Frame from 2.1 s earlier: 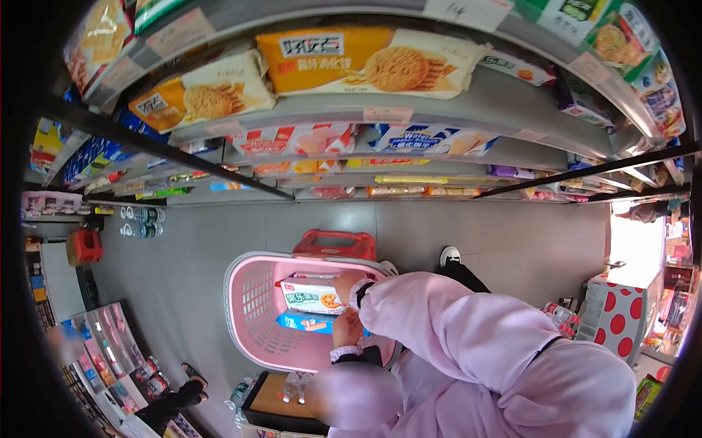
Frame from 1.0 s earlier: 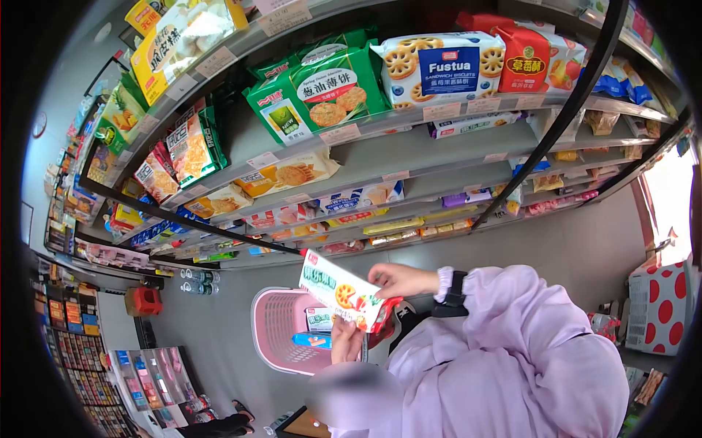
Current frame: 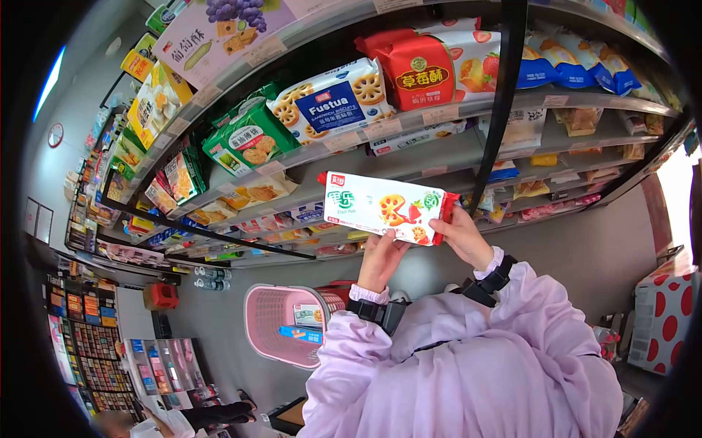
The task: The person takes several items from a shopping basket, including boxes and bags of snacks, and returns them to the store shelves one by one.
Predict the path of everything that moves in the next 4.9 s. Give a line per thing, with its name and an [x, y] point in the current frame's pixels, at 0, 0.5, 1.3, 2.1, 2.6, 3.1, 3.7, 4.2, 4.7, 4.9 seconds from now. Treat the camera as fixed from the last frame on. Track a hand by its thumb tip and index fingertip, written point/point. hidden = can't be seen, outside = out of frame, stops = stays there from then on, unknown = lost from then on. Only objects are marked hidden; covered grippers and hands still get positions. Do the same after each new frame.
white and red strawberry biscuit pack: [387, 208] [358, 197] [331, 176] [326, 175] stops
left hand: [390, 231]/[392, 216] [318, 223]/[319, 214] [287, 191]/[285, 180] [290, 198]/[283, 185] [293, 206]/[280, 193] [336, 248]/[332, 235] [337, 306]/[338, 300] [298, 337]/[298, 334] stops
right hand: [431, 223]/[427, 204] [391, 198]/[394, 180] [354, 163]/[365, 148] [362, 175]/[364, 155] [370, 186]/[373, 159] [399, 239]/[394, 217] [380, 284]/[372, 270] [305, 328]/[299, 321] [313, 334]/[315, 328] [312, 332]/[314, 327]

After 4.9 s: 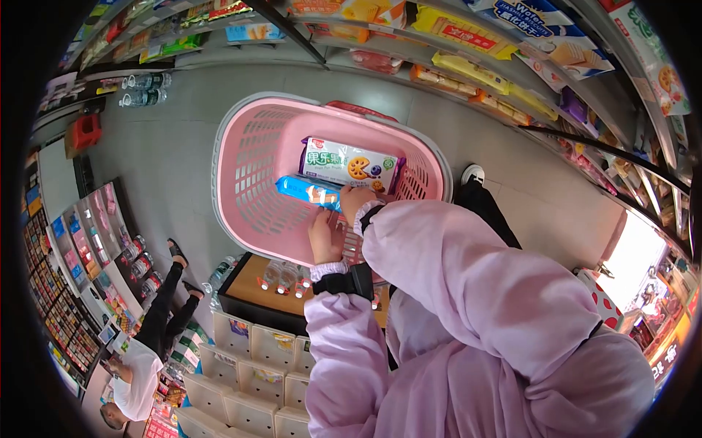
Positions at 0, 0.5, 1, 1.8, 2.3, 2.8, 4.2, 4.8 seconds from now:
light blue wafer pack: [315, 193] [327, 200] [400, 224] [643, 200] [629, 188] [629, 136] [625, 116] [625, 116]
left hand: [328, 212]/[328, 202] [312, 220]/[312, 213] [347, 267]/[354, 230] [636, 225]/[628, 186] [607, 177]/[600, 159] [615, 131]/[612, 121] [605, 143]/[605, 115] [422, 219]/[420, 200]
right hand: [350, 205]/[352, 193] [340, 212]/[340, 195] [480, 259]/[438, 213] [653, 253]/[653, 213] [657, 222]/[651, 198] [650, 167]/[653, 153] [633, 175]/[641, 162] [536, 222]/[532, 188]

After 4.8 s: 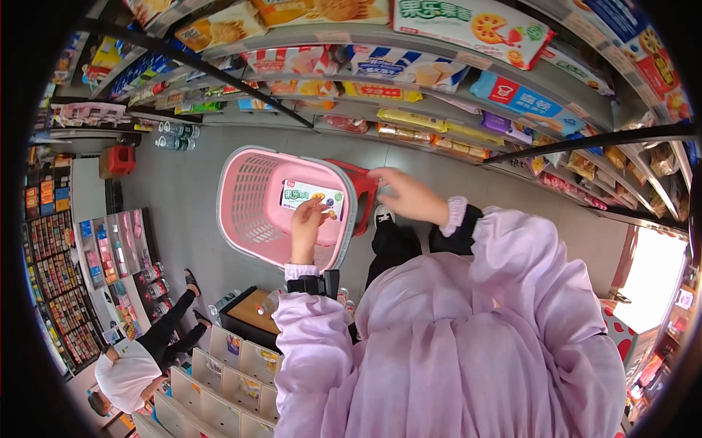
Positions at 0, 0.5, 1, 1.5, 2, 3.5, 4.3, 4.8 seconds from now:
white and purple blueberry biscuit pack: [311, 199] [296, 194] [306, 196] [296, 205] [269, 207] [577, 85] stops
left hand: [319, 210]/[321, 200] [297, 220]/[300, 218] [317, 209]/[320, 210] [295, 214]/[302, 214] [258, 235]/[273, 233] [532, 96]/[524, 60] [556, 80]/[548, 67] [559, 79]/[551, 69]
right hand: [383, 198]/[373, 173] [305, 207]/[307, 204] [325, 196]/[332, 188] [305, 205]/[303, 198] [296, 208]/[281, 191] [626, 128]/[629, 98] [627, 123]/[630, 109] [626, 113]/[625, 98]

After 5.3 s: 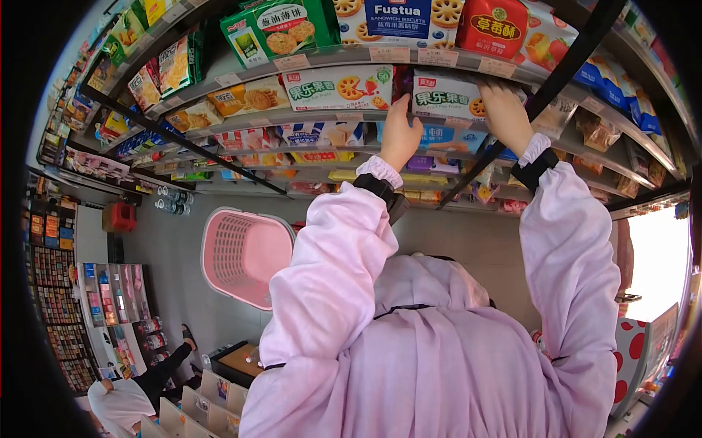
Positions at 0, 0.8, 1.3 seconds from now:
left hand: [415, 118]/[406, 96] [365, 254]/[365, 243] [306, 258]/[309, 249]
right hand: [491, 104]/[481, 81] [432, 236]/[427, 227] [337, 247]/[334, 240]

